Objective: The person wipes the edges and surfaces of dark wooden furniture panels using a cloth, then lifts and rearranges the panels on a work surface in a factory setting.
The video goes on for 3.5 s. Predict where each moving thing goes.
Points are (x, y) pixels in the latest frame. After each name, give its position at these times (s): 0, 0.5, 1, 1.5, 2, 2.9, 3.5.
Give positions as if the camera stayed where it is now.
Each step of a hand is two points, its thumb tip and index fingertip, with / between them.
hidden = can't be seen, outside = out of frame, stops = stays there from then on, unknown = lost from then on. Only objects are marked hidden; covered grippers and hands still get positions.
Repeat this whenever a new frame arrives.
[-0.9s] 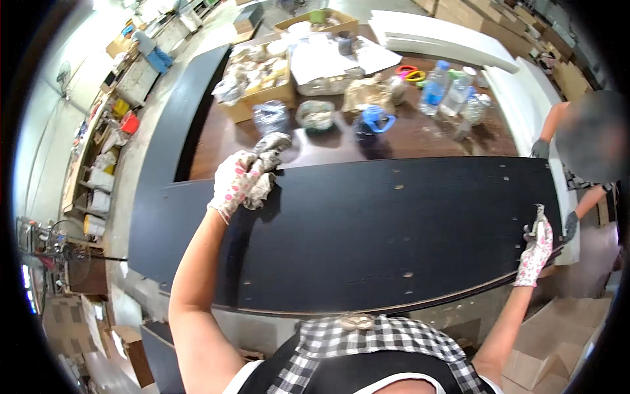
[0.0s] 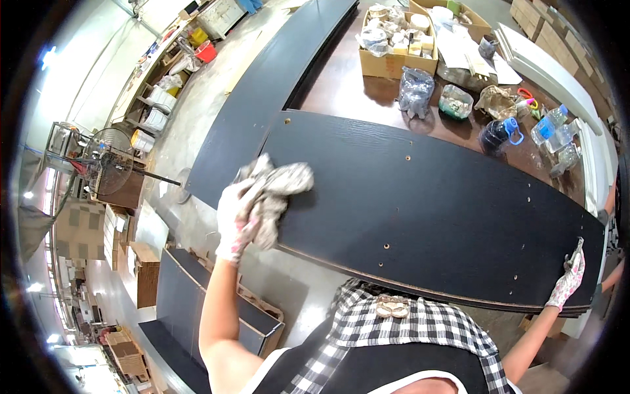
crumpled gray-white cloth: (274, 192) (351, 130) (539, 185) (583, 210) stops
small metal scraper tool: (574, 254) (570, 247) (567, 246) (601, 259) (597, 244) (579, 314) (557, 317)
left hand: (258, 203)/(262, 184) (344, 128)/(348, 115) (541, 180)/(542, 171) (585, 210)/(584, 202) (589, 210)/(588, 205) (590, 209)/(587, 201) (591, 209)/(589, 198)
right hand: (577, 256)/(578, 249) (574, 249)/(576, 241) (564, 260)/(569, 248) (601, 264)/(600, 262) (597, 251)/(597, 245) (574, 318)/(580, 316) (551, 324)/(561, 318)

